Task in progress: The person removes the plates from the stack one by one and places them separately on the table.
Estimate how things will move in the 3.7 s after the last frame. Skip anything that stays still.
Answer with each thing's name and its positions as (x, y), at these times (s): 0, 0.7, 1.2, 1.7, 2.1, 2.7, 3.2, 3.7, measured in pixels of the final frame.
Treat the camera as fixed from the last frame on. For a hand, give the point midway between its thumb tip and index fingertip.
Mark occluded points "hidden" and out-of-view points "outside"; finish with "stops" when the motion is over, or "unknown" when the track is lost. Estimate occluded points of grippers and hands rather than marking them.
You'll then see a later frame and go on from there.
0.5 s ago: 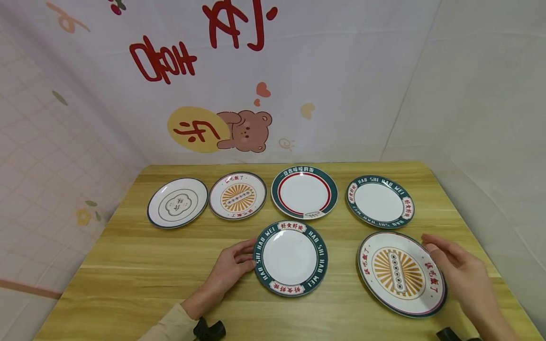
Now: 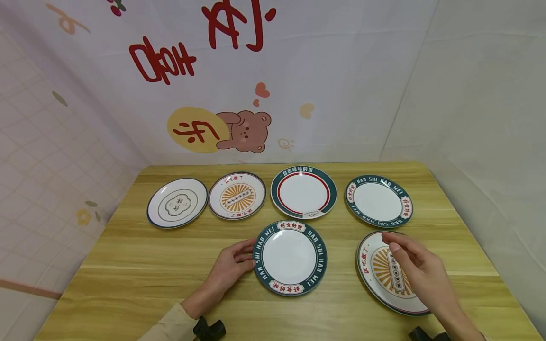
white plate with teal lettered rim: (289, 258) (289, 258) (289, 258) (289, 258) (289, 259) (292, 263) (301, 263) (306, 261)
right hand: (390, 242) (344, 239) (329, 240) (323, 241) (324, 245) (326, 251) (335, 250) (339, 246)

